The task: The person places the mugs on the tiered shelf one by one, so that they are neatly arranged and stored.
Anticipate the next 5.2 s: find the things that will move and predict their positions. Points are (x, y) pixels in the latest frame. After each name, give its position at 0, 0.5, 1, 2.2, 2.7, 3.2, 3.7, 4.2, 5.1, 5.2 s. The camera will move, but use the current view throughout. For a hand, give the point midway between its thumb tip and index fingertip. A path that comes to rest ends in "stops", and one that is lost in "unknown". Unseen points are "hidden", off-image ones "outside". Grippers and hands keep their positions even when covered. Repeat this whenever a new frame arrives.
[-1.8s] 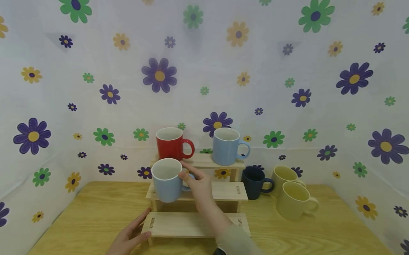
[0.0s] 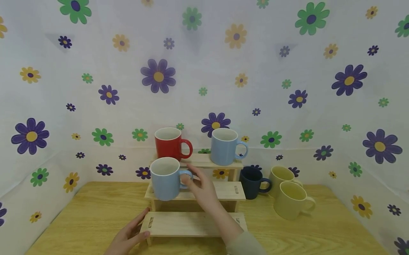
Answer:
right hand: (187, 170) (196, 181) (209, 191) (266, 183) (287, 181) (301, 179) (304, 181) (300, 187) (300, 196) (300, 196)

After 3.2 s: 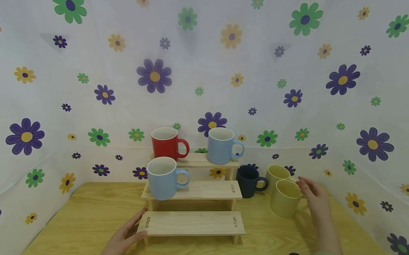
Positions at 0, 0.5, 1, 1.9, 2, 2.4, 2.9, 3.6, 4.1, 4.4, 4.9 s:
yellow mug: (286, 198) (286, 198) (284, 198) (283, 198) (283, 198) (282, 198) (282, 194) (275, 184) (264, 179) (257, 180) (245, 181)
right hand: (297, 177) (300, 180) (296, 186) (296, 194) (296, 194) (295, 192) (296, 188) (290, 175) (281, 171) (273, 171) (262, 172)

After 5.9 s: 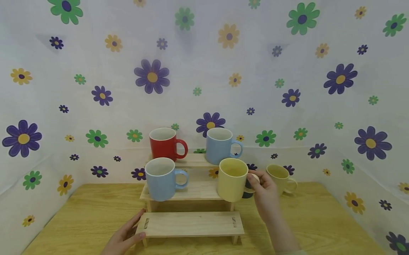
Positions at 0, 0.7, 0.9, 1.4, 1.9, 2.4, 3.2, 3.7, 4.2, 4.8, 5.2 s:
yellow mug: (232, 180) (221, 179) (217, 179) stops
right hand: (247, 172) (236, 173) (232, 173) (230, 173) (241, 170) (247, 173) (250, 179) (256, 180) (258, 181) (253, 181) (253, 180)

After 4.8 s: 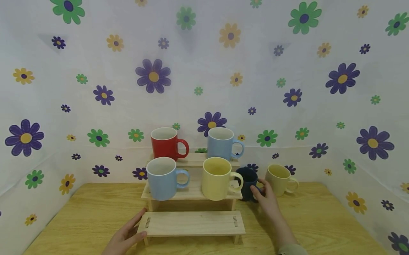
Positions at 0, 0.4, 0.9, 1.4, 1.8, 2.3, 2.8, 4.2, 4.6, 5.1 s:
dark navy mug: (247, 185) (248, 186) (249, 189) (249, 189) (249, 191) (251, 193) (256, 189) (261, 177) (253, 180) (226, 192)
right hand: (254, 181) (254, 180) (256, 179) (256, 179) (257, 180) (259, 179) (266, 175) (278, 159) (272, 162) (247, 170)

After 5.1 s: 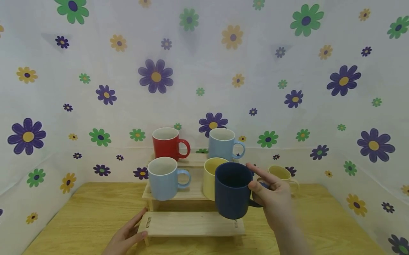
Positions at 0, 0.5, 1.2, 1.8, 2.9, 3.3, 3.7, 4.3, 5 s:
dark navy mug: (233, 191) (208, 204) (182, 221) (166, 220) (163, 218) stops
right hand: (248, 171) (221, 182) (196, 200) (179, 202) (178, 201) (178, 201) (178, 201) (178, 201) (181, 202)

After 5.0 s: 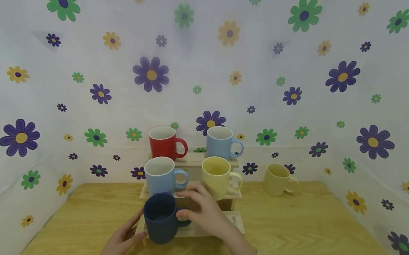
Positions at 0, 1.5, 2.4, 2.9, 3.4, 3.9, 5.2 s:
right hand: (179, 202) (268, 160) (271, 171) (280, 175) (290, 177) (293, 179) (280, 177)

